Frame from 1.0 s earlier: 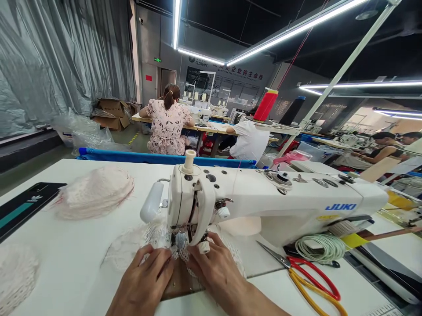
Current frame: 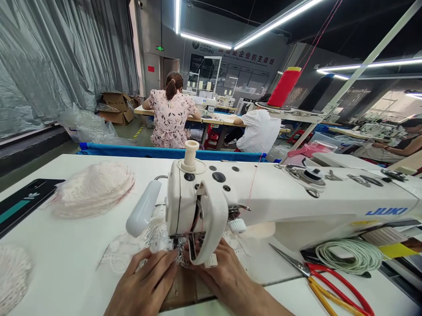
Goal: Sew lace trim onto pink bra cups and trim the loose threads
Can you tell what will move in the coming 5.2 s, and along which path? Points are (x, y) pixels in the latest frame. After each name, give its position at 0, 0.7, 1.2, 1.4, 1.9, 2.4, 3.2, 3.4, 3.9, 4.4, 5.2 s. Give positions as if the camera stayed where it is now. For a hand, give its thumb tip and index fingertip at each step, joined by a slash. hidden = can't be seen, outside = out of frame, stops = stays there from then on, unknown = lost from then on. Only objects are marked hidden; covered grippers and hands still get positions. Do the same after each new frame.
right hand: (193, 261)/(191, 268) (195, 260)/(189, 266) (193, 260)/(186, 261) (196, 256)/(186, 260) (195, 255)/(193, 266) (194, 260)/(194, 263) (189, 264)/(188, 265) (190, 263)/(191, 268) (190, 264)/(196, 273) (190, 263)/(194, 270) (187, 268)/(187, 262)

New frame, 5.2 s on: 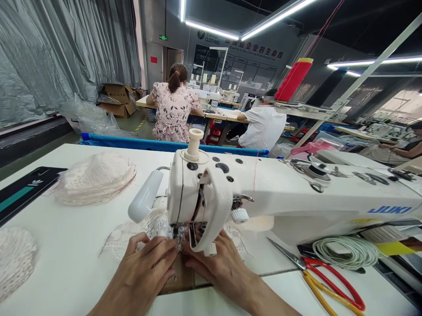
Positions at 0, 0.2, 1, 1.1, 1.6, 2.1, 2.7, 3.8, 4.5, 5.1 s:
pale lace cup panel: (136, 235) (137, 235) (138, 234) (137, 234) (136, 234) (139, 227) (139, 218) (181, 290) (186, 262) (182, 248)
pale lace cup panel: (227, 241) (228, 241) (232, 242) (232, 242) (232, 241) (235, 242) (241, 240) (243, 248) (242, 243) (237, 248)
left hand: (170, 255)/(183, 249) (169, 255)/(183, 248) (172, 260)/(180, 252) (170, 260)/(176, 255) (170, 265)/(176, 256) (171, 256)/(178, 247) (164, 241)/(171, 231) (161, 278)/(172, 272) (160, 263)/(177, 256) (166, 264)/(179, 255)
right hand: (187, 257)/(187, 251) (186, 256)/(191, 256) (183, 260)/(180, 248) (183, 259)/(180, 248) (183, 261)/(180, 250) (184, 253)/(183, 247) (215, 243)/(215, 247) (190, 262)/(189, 268) (198, 240)/(185, 237) (185, 275)/(181, 277)

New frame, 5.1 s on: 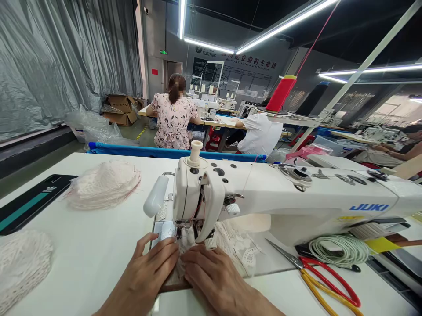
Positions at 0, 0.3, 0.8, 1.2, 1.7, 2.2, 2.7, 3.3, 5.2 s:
pale lace cup panel: (186, 248) (185, 248) (185, 245) (184, 244) (185, 248) (185, 247) (186, 245) (185, 244) outside
pale lace cup panel: (236, 246) (237, 246) (238, 245) (237, 245) (238, 245) (238, 245) (241, 246) (237, 245) outside
left hand: (172, 262)/(183, 254) (172, 256)/(185, 255) (163, 263)/(186, 260) (171, 263)/(184, 259) (170, 269)/(180, 271) (167, 270)/(183, 267) (169, 267)/(185, 261) (173, 258)/(182, 248) unknown
right hand: (189, 271)/(186, 274) (180, 283)/(188, 269) (194, 259)/(190, 266) (190, 266)/(191, 273) (183, 299)/(193, 283) outside/(195, 286) (185, 315)/(190, 269) (179, 314)/(185, 260) unknown

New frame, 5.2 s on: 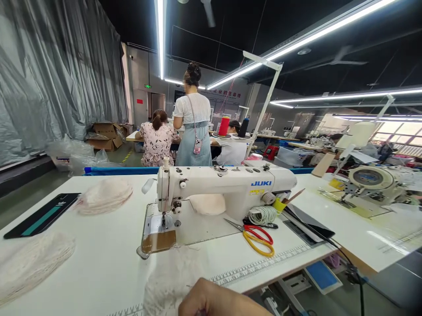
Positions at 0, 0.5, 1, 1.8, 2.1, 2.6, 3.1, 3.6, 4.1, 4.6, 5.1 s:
pale lace cup panel: (165, 290) (178, 274) outside outside outside outside outside outside outside outside outside
pale lace cup panel: (183, 265) (191, 256) outside outside outside outside outside outside outside outside outside
right hand: outside outside/(186, 283) outside outside outside outside outside outside outside outside outside

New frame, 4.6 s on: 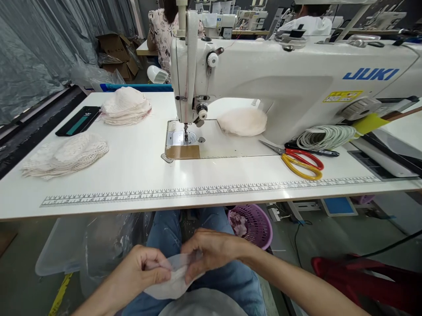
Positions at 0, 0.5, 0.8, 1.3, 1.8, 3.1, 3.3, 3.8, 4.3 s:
pale lace cup panel: (167, 281) (171, 278) (172, 273) (172, 276) (172, 277) (179, 263) (180, 265) (182, 272) (183, 265)
pale lace cup panel: (177, 274) (181, 271) (181, 269) (182, 272) (181, 273) (186, 260) (186, 263) (189, 270) (190, 262)
left hand: (176, 270)/(167, 283) (172, 276)/(173, 276) (169, 274)/(170, 271) (175, 270)/(173, 274) (178, 270)/(175, 275) (178, 260)/(182, 259) (178, 260)/(184, 261) (183, 261)/(188, 269) (181, 265)/(184, 257)
right hand: (190, 286)/(189, 272) (194, 286)/(193, 272) (190, 283)/(191, 270) (187, 282)/(192, 272) (184, 286)/(188, 273) (184, 273)/(196, 265) (188, 276)/(197, 269) (188, 277)/(193, 270) (194, 263)/(198, 260)

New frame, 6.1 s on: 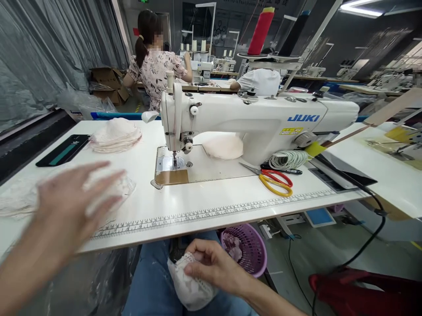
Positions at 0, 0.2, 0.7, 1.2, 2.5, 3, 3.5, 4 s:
pale lace cup panel: (191, 283) (191, 278) (195, 314) hidden (193, 283) (200, 288) (199, 302) (196, 299)
right hand: (184, 270)/(189, 265) (191, 267)/(196, 270) (194, 286)/(193, 295) (228, 275)/(218, 276) (205, 284)/(202, 292) outside/(203, 272) (200, 312)/(200, 309) (204, 315)/(202, 310)

